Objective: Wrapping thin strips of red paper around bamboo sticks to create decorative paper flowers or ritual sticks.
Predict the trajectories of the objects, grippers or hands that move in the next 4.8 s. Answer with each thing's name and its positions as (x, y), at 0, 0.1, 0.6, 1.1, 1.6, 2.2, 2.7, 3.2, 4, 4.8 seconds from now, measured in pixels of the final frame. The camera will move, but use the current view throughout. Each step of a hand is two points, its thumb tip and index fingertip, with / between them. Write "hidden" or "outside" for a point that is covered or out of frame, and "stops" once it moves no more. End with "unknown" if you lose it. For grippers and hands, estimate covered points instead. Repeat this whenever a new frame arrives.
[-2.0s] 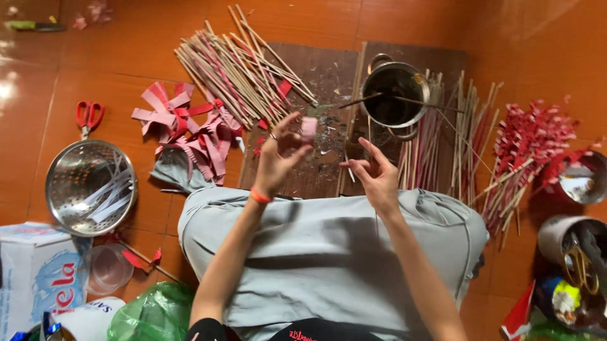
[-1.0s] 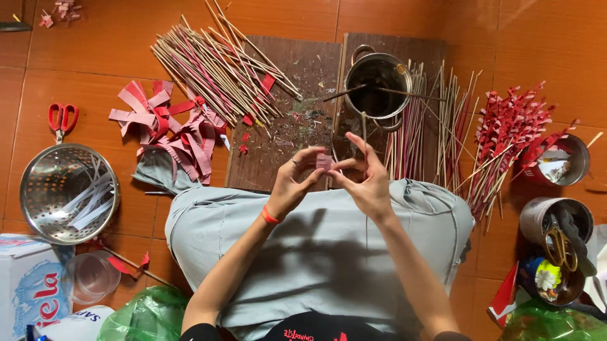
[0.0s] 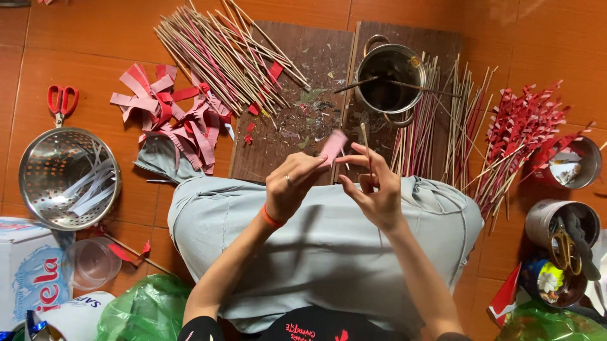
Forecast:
thin bamboo stick: (372, 180) (370, 182) (367, 192) (368, 195) (377, 198) (377, 198) (381, 196) (385, 188) (359, 167) (342, 170)
long red paper strip: (332, 148) (320, 153) (320, 169) (314, 174) (331, 185) (333, 182) (320, 164) (291, 139) (240, 134) (240, 134)
short red paper piece: hidden hidden hidden hidden hidden hidden hidden (351, 169) (314, 159) (299, 159)
left hand: (326, 171)/(323, 157) (324, 175)/(322, 161) (318, 194)/(323, 181) (323, 198)/(327, 180) (336, 210)/(328, 177) (327, 185)/(329, 173) (313, 175)/(310, 154) (243, 115)/(235, 107) (313, 183)/(309, 157) (297, 171)/(296, 151)
right hand: (342, 176)/(356, 144) (340, 179)/(355, 148) (333, 195)/(353, 164) (328, 199)/(350, 164) (342, 187)/(362, 151) (344, 186)/(366, 150) (350, 180)/(372, 148) (360, 171)/(380, 144) (325, 154)/(348, 120) (311, 157)/(335, 121)

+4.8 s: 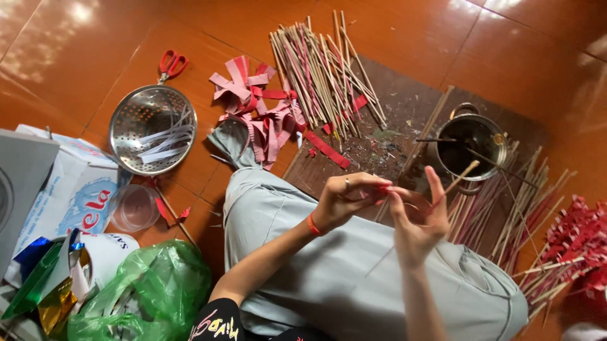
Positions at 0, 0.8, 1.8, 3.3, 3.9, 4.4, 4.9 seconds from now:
thin bamboo stick: (423, 216) (427, 217) (430, 219) (404, 227) stops
short red paper piece: (384, 190) (382, 193) (378, 194) (360, 169) (375, 177) (374, 185) (366, 180)
left hand: (379, 200)/(386, 182) (381, 202)/(381, 159) (373, 191)/(373, 158) (362, 185)/(355, 152) (361, 181)/(354, 151) (358, 180)/(363, 171) (361, 184)/(365, 183)
right hand: (396, 193)/(433, 169) (393, 196)/(423, 169) (413, 201)/(415, 176) (386, 210)/(387, 193) (386, 212)/(388, 200) (383, 215)/(384, 202) (384, 218)/(385, 204)

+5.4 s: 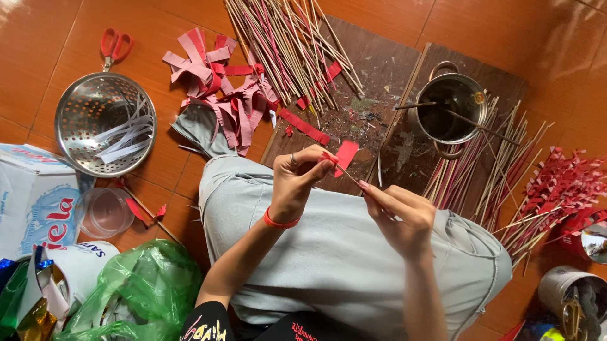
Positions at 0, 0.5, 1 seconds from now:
short red paper piece: (344, 156) (338, 175) (345, 169)

